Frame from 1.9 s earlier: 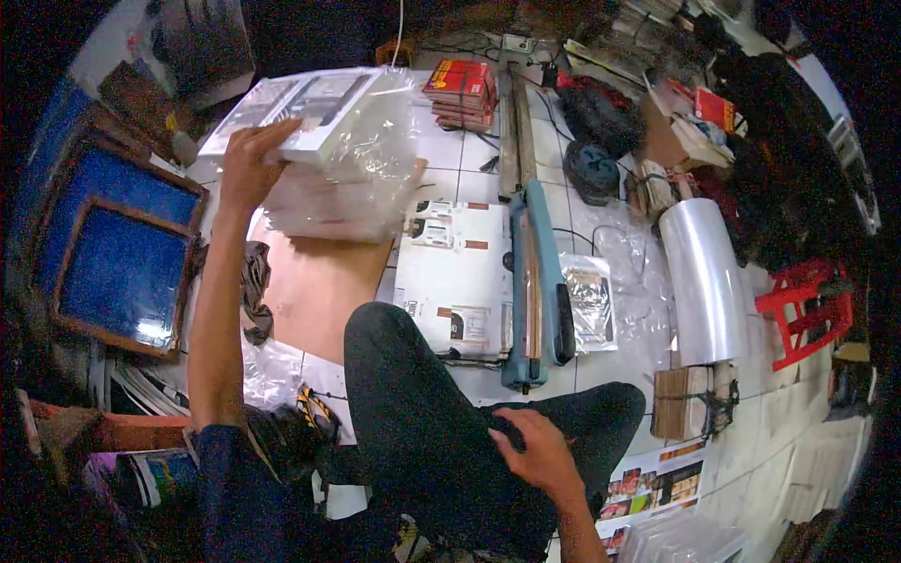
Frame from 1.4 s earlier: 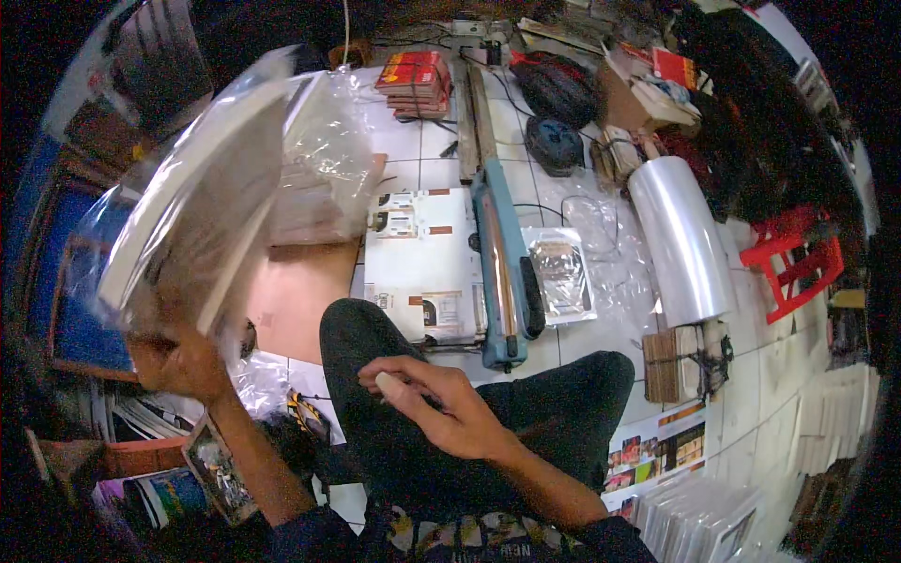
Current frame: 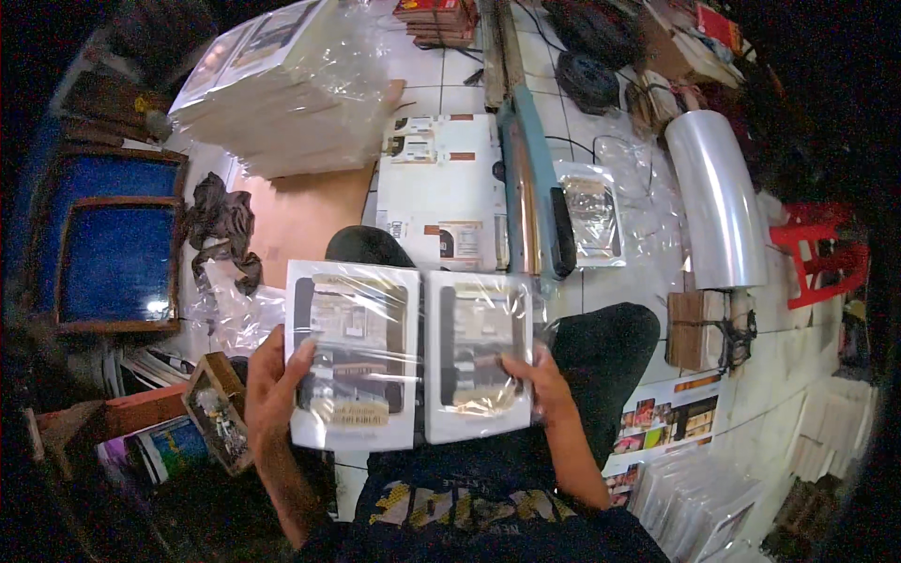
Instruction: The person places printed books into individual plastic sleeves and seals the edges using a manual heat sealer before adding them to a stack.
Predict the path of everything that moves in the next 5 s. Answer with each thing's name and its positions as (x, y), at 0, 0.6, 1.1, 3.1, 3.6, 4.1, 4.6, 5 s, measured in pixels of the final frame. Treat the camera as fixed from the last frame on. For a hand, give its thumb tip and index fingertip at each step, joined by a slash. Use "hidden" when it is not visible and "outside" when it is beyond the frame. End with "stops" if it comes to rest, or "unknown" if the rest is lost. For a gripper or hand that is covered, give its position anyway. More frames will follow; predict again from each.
white book in plastic sleeve: (352, 355) (475, 248) (486, 201) (579, 235) (699, 424) (670, 413) stops
white book in plastic sleeve: (479, 355) (594, 263) (595, 203) hidden (583, 202) stops
left hand: (306, 346)/(311, 329) (451, 220)/(441, 237) (460, 181)/(458, 197) (531, 225)/(529, 199) (433, 167)/(446, 161) (461, 174)/(465, 183) (466, 175)/(474, 189) (470, 178)/(479, 195)
right hand: (504, 356)/(503, 338) (618, 266)/(615, 263) (614, 200)/(610, 200) (600, 271)/(643, 237) (697, 447)/(705, 448) (634, 305)/(655, 301) (631, 243)/(632, 250) (624, 242)/(623, 250)

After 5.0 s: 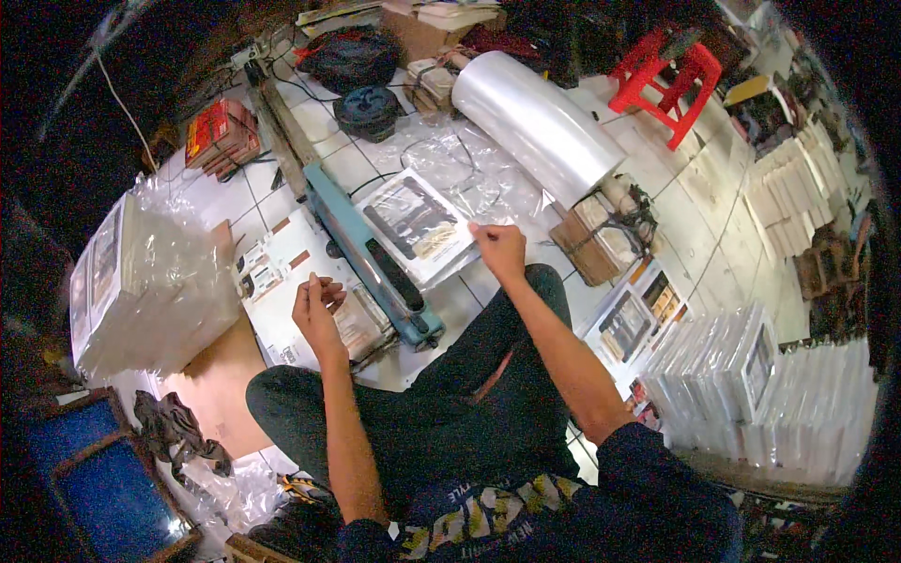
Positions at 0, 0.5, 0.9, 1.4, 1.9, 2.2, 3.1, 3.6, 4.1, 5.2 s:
white book in plastic sleeve: (415, 222) (469, 241) (522, 329) (520, 330) (504, 347) (407, 328) (345, 270) (345, 273) (296, 256) (318, 262)
left hand: (310, 277)/(328, 284) (454, 326)/(467, 329) (485, 330)/(495, 328) (485, 336)/(494, 323) (470, 352)/(472, 347) (375, 326)/(371, 331) (318, 271)/(320, 279) (316, 274)/(316, 283) (271, 268)/(266, 270) (267, 294)/(273, 270)
right hand: (475, 226)/(481, 231) (510, 225)/(511, 220) (586, 357)/(584, 344) (564, 340)/(563, 315) (554, 324)/(548, 327) (457, 292)/(455, 294) (385, 224)/(401, 215) (398, 260)/(410, 251) (396, 247)/(405, 241) (478, 215)/(495, 172)

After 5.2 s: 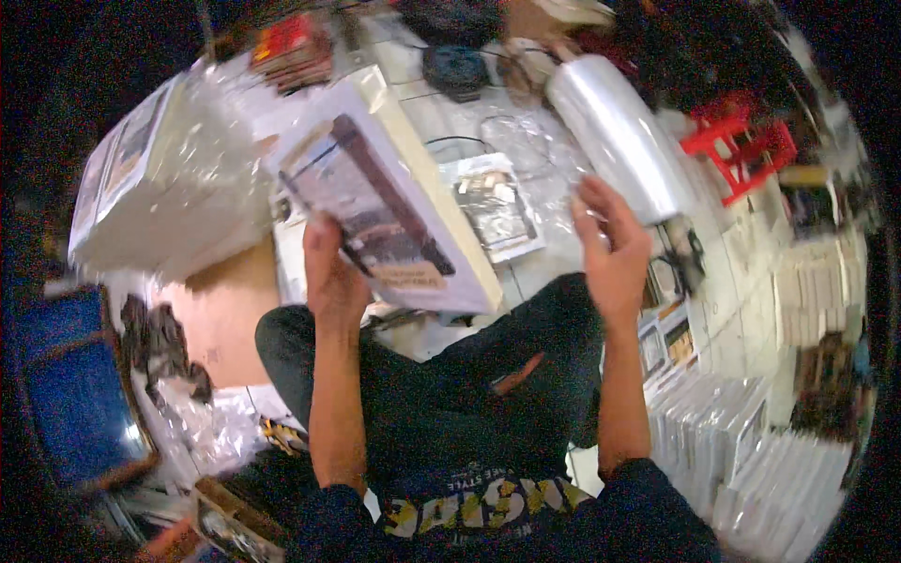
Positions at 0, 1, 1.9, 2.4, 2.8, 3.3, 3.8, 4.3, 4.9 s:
white book in plastic sleeve: (380, 204) (635, 374) stops
white book in plastic sleeve: hidden hidden (85, 202) (207, 414) (309, 396) (318, 380) (318, 370) (308, 367) (313, 376)
white book in plastic sleeve: hidden hidden (139, 144) (202, 290) (411, 357) (418, 355) (416, 346) (400, 330) (395, 326)
left hand: (315, 223)/(328, 198) (431, 391)/(445, 327) (99, 283)/(75, 283) (231, 444)/(201, 449) (461, 443)/(446, 408) (288, 511)/(216, 548) (291, 518)/outside (314, 559)/outside unknown
right hand: (573, 212)/(597, 175) (618, 340)/(625, 339) (412, 400)/(411, 392) (391, 376)/(372, 387) (458, 328)/(437, 318) (434, 356)/(426, 336) (434, 337)/(421, 333) (423, 325)/(401, 330) (413, 321)/(399, 320)

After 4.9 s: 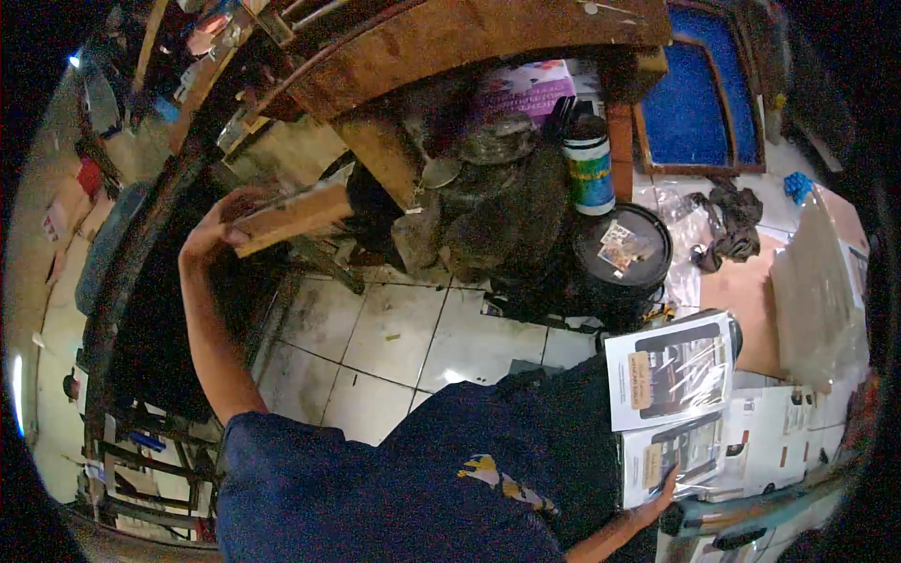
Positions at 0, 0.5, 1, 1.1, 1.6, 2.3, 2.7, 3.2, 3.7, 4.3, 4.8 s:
white book in plastic sleeve: (672, 372) (673, 373) (675, 376) (674, 377) (669, 381) (676, 377) (663, 376) (672, 373) (680, 417) (749, 477) (751, 478)
white book in plastic sleeve: (673, 459) (675, 459) (676, 464) (677, 465) (666, 470) (663, 472) (686, 460) (624, 485) (605, 534) outside outside
small wooden box of metal parts: (289, 215) (211, 124) (258, 96) (256, 100) hidden hidden hidden hidden hidden hidden hidden
left hand: (242, 240)/(264, 196) (173, 145)/(190, 143) (220, 114)/(229, 113) (217, 118)/(225, 115) (244, 103)/(239, 103) (683, 344)/(676, 342) (656, 340)/(660, 354) (690, 326)/(693, 329) (699, 385)/(702, 390) (763, 454)/(753, 452) (765, 460)/(755, 453)
right hand: (671, 476)/(673, 463) (669, 481)/(677, 465) (674, 480)/(678, 465) (671, 483)/(677, 467) (671, 497)/(680, 481) (661, 485)/(668, 483) (680, 484)/(699, 486) (631, 519)/(638, 498) (601, 547)/(601, 548) outside outside

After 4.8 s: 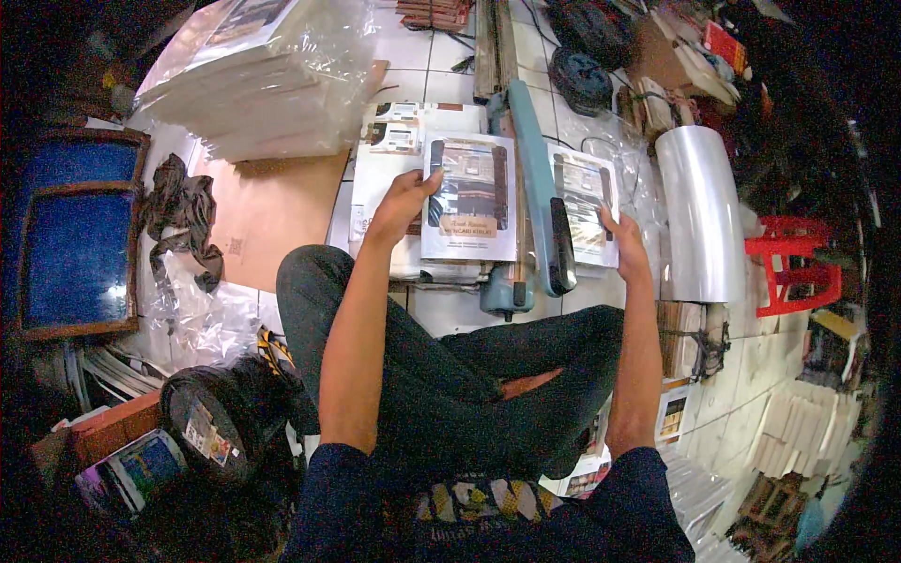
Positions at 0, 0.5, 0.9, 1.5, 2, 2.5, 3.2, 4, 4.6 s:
white book in plastic sleeve: (469, 197) (472, 194) (472, 194) (457, 179) (575, 225) (667, 426) (646, 422) stops
white book in plastic sleeve: (583, 205) (576, 199) (576, 199) (576, 199) (576, 199) (576, 199) (576, 199) (627, 301) (603, 337)
left hand: (447, 172)/(435, 178) (445, 172)/(441, 186) (449, 170)/(438, 183) (432, 158)/(421, 153) (506, 192)/(493, 158) (329, 141)/(349, 133) (412, 157)/(420, 162) (579, 321)/(592, 321) (571, 327)/(573, 314)
right hand: (604, 212)/(594, 211) (571, 207)/(598, 186) (527, 239)/(565, 221) (540, 233)/(561, 217) (633, 247)/(651, 222) (680, 447)/(667, 445) (623, 305)/(636, 301) (664, 336)/(671, 336) (687, 401)/(700, 397)

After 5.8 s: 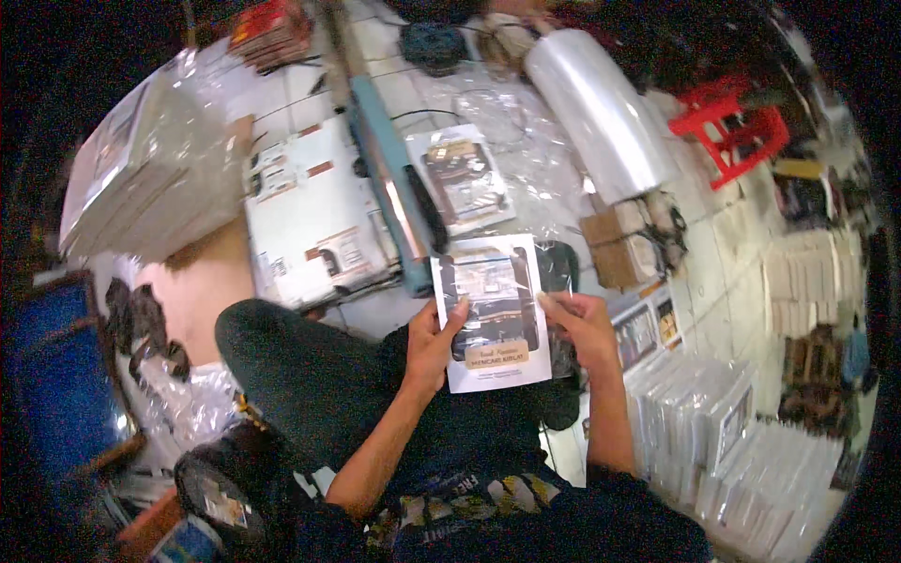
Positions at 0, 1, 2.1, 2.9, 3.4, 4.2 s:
white book in plastic sleeve: (493, 312) (354, 191) (342, 189) (294, 151) (317, 154) (640, 347)
left hand: (463, 301)/(466, 295) (331, 181)/(336, 191) (313, 179)/(306, 188) (249, 172)/(266, 154) (268, 179)/(300, 155) (263, 168)/(288, 161)
right hand: (543, 300)/(537, 304) (424, 150)/(428, 149) (414, 209)/(435, 188) (454, 214)/(448, 195) (467, 217)/(497, 150) (667, 297)/(664, 305)

